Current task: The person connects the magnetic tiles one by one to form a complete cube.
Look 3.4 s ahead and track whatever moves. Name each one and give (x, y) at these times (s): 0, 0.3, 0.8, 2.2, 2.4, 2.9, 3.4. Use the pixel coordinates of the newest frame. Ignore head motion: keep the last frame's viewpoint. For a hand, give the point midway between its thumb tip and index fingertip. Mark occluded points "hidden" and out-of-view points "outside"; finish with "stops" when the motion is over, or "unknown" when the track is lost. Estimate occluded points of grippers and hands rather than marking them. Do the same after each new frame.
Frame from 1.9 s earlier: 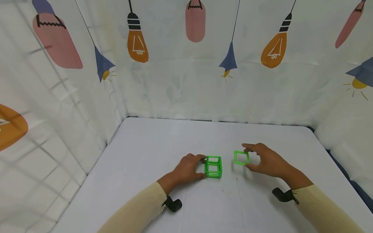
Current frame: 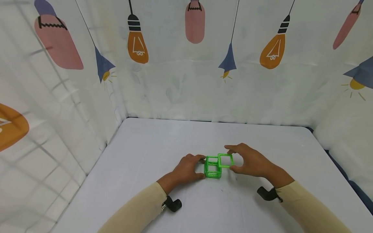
green square magnetic tile: (226, 161) (224, 161) (220, 161) (214, 163) (214, 164) (214, 164) hidden
right hand: (223, 159) (221, 159) (217, 160) (212, 162) stops

